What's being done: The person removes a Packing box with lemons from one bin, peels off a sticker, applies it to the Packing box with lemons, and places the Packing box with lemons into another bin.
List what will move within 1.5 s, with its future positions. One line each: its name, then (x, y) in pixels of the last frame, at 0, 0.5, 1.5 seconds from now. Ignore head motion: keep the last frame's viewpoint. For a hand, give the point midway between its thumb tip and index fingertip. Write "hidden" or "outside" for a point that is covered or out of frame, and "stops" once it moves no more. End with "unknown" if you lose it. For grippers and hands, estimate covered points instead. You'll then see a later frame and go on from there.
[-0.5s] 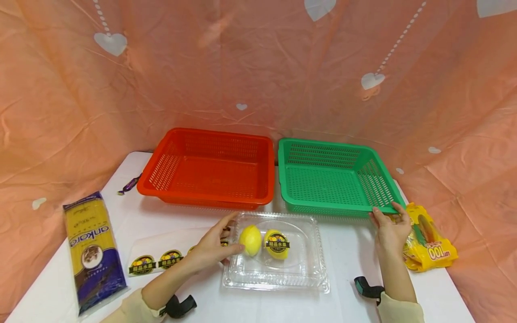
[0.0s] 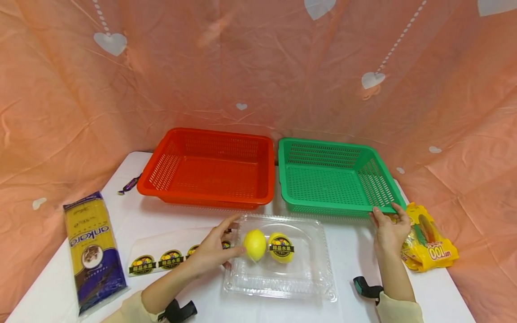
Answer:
clear plastic packing box with lemons: (279, 256) (303, 245) (338, 157)
left hand: (241, 232) (257, 215) (297, 136)

